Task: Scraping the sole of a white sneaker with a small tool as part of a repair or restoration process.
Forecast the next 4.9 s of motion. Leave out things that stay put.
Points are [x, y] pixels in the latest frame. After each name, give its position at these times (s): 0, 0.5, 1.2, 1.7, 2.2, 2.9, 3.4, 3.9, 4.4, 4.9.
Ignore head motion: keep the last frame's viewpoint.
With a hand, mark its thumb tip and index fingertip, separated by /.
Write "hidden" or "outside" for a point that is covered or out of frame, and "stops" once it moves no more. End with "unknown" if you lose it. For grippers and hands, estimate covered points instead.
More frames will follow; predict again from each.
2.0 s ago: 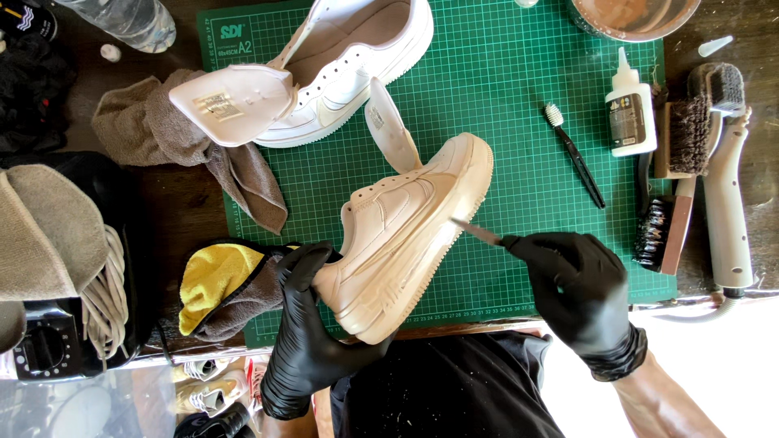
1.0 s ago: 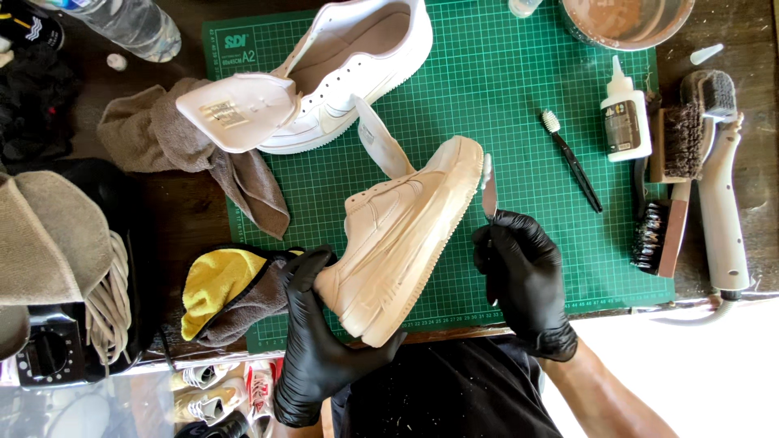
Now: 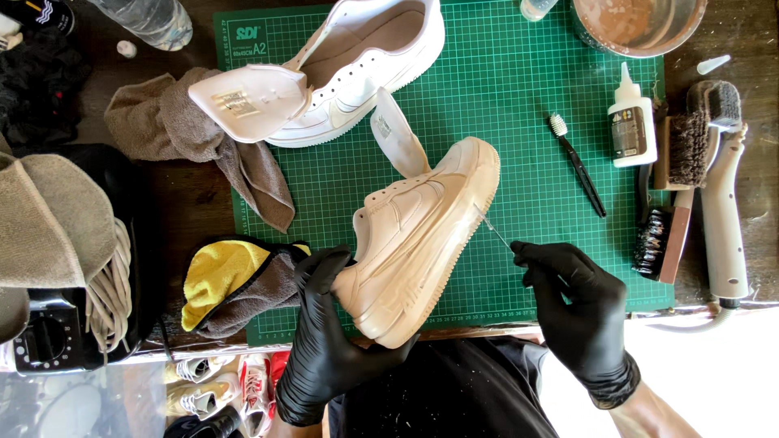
small metal scraping knife: [503, 240] [505, 256] [519, 235] [494, 264] [493, 264] [498, 249] [501, 232] [501, 264] [516, 225] [494, 255]
right hand: [538, 264]/[518, 255] [551, 284]/[530, 267] [558, 262]/[538, 252] [537, 282]/[515, 271] [544, 289]/[516, 273] [541, 275]/[521, 262] [542, 257]/[525, 248] [559, 290]/[526, 272] [552, 242]/[534, 239] [547, 271]/[521, 259]

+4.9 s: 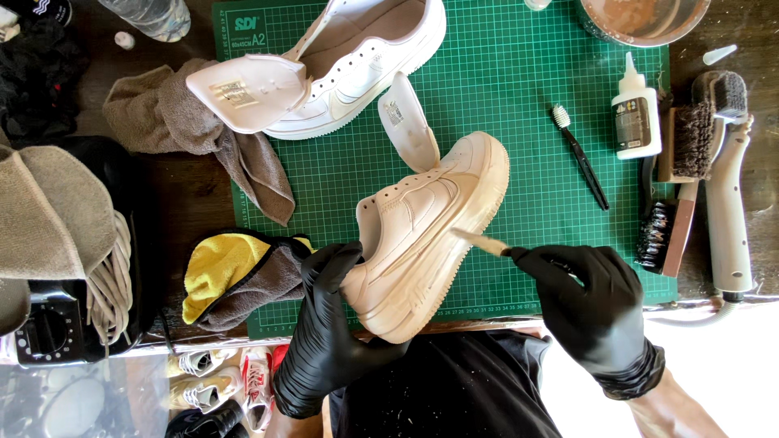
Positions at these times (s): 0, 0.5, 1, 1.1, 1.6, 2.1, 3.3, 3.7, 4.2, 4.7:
small metal scraping knife: [494, 247] [505, 229] [483, 260] [478, 266] [480, 263] [486, 265] [487, 265] [511, 234] [500, 245] [500, 245]
right hand: [548, 264]/[522, 251] [554, 254]/[531, 241] [531, 281]/[508, 267] [530, 284]/[505, 270] [526, 278]/[502, 266] [538, 282]/[519, 268] [525, 276]/[513, 271] [558, 257]/[534, 249] [547, 269]/[527, 258] [546, 265]/[527, 258]

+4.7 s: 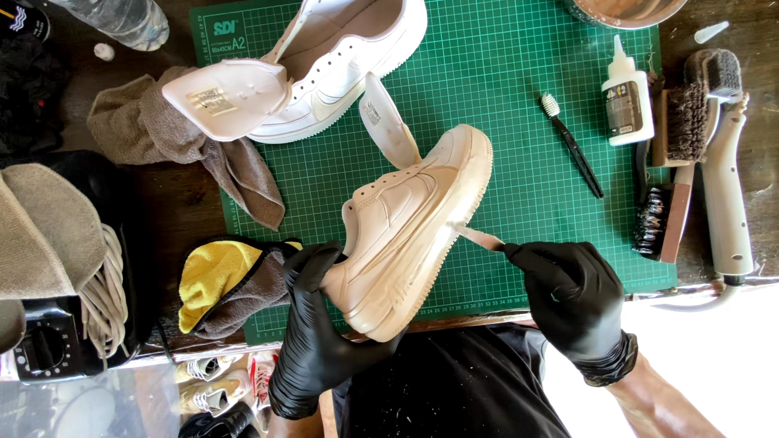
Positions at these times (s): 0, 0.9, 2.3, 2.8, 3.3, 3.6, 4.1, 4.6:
white sneaker with yellowed sole: [407, 235] [377, 246] [377, 244] [377, 247] [382, 252] [387, 255] [392, 262] [394, 266]
small metal scraping knife: [489, 241] [460, 235] [470, 221] [483, 227] [484, 236] [497, 239] [492, 256] [479, 288]
left hand: [396, 328]/[332, 252] [341, 333]/[297, 232] [340, 329]/[298, 230] [342, 332]/[298, 232] [359, 333]/[302, 245] [357, 345]/[307, 255] [371, 349]/[314, 265] [381, 359]/[317, 274]
right hand: [537, 259]/[516, 253] [501, 223]/[488, 228] [534, 206]/[497, 213] [549, 218]/[513, 219] [532, 238]/[508, 235] [541, 242]/[520, 238] [533, 267]/[515, 254] [517, 294]/[500, 283]

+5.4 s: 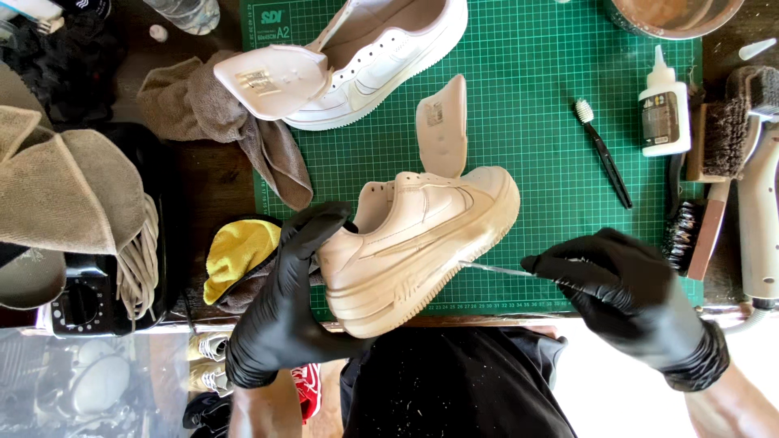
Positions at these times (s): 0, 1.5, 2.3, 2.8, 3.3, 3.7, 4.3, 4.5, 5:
small metal scraping knife: [511, 271] [492, 250] [465, 265] [476, 280] [490, 287] [496, 279] [482, 306] [488, 312] [485, 297]
left hand: [378, 333]/[332, 223] [370, 327]/[340, 213] [370, 329]/[344, 214] [374, 328]/[344, 218] [388, 335]/[331, 229] [393, 343]/[341, 245] [396, 348]/[345, 249] [401, 343]/[341, 249] [407, 341]/[347, 256]
right hand: [568, 272]/[532, 263] [554, 238]/[516, 234] [522, 245]/[482, 246] [534, 255]/[494, 264] [528, 294]/[506, 284] [519, 292]/[508, 286] [510, 312]/[495, 306] [522, 321]/[504, 317] [523, 307]/[510, 294]

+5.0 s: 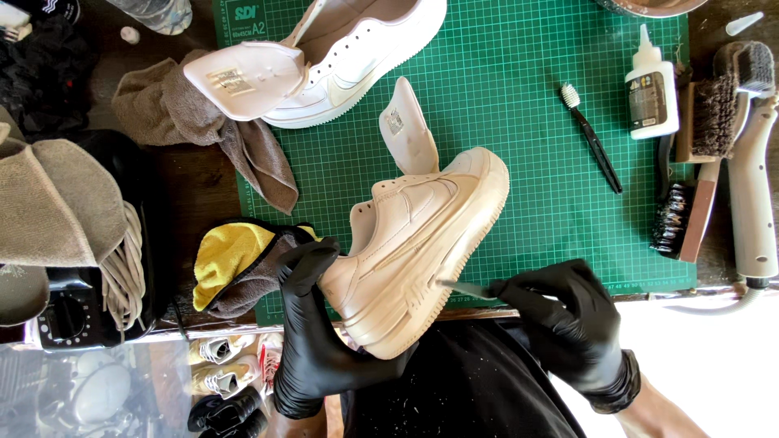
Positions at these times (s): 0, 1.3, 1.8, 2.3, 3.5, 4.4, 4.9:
white sneaker with yellowed sole: [413, 251] [421, 230] [423, 230] [428, 229] [424, 233] [434, 228] [421, 227]
small metal scraping knife: [476, 291] [489, 281] [489, 283] [495, 295] [488, 302] [483, 311] [490, 307]
left hand: [399, 339]/[332, 256] [417, 319]/[341, 259] [419, 322]/[343, 259] [426, 345]/[352, 283] [428, 355]/[392, 324] [507, 431]/[439, 374] [405, 325]/[338, 257]
right hand: [515, 299]/[501, 286] [528, 282]/[509, 275] [530, 283]/[509, 275] [535, 296]/[514, 290] [535, 309]/[516, 298] [517, 317]/[521, 306] [528, 311]/[526, 305]

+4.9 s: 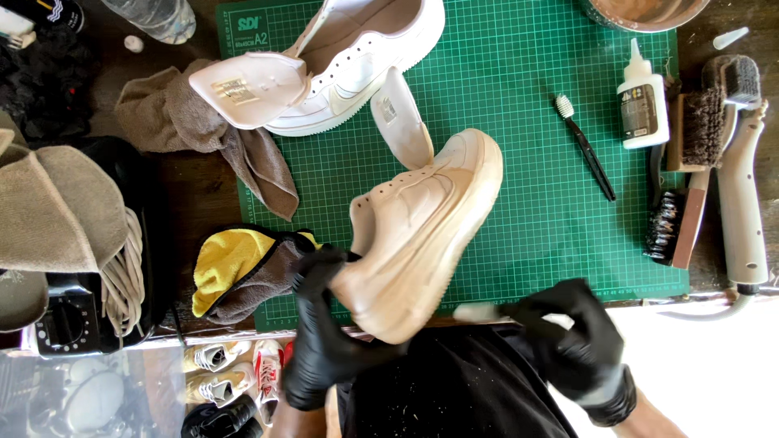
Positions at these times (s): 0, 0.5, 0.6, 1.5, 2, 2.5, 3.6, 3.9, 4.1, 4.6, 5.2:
white sneaker with yellowed sole: [417, 234] [399, 225] [397, 225] [441, 232] [445, 236] [443, 236] [409, 216] stops
small metal scraping knife: [486, 313] [540, 246] [540, 239] [507, 276] [507, 313] [492, 331] [528, 194] [518, 205] [526, 186] [511, 216] [510, 211]
left hand: [402, 330]/[336, 262] [339, 294]/[314, 226] [337, 294]/[317, 224] [437, 316]/[374, 244] [441, 322]/[388, 249] [441, 328]/[378, 248] [351, 282]/[334, 218] stops
right hand: [523, 316]/[520, 310] [564, 253]/[559, 257] [566, 247]/[561, 247] [547, 295]/[531, 281] [551, 329]/[533, 321] [520, 332]/[516, 311] [559, 216]/[547, 204] [558, 226]/[539, 210] [563, 211]/[545, 197] [567, 227]/[536, 215] [557, 226]/[535, 212]

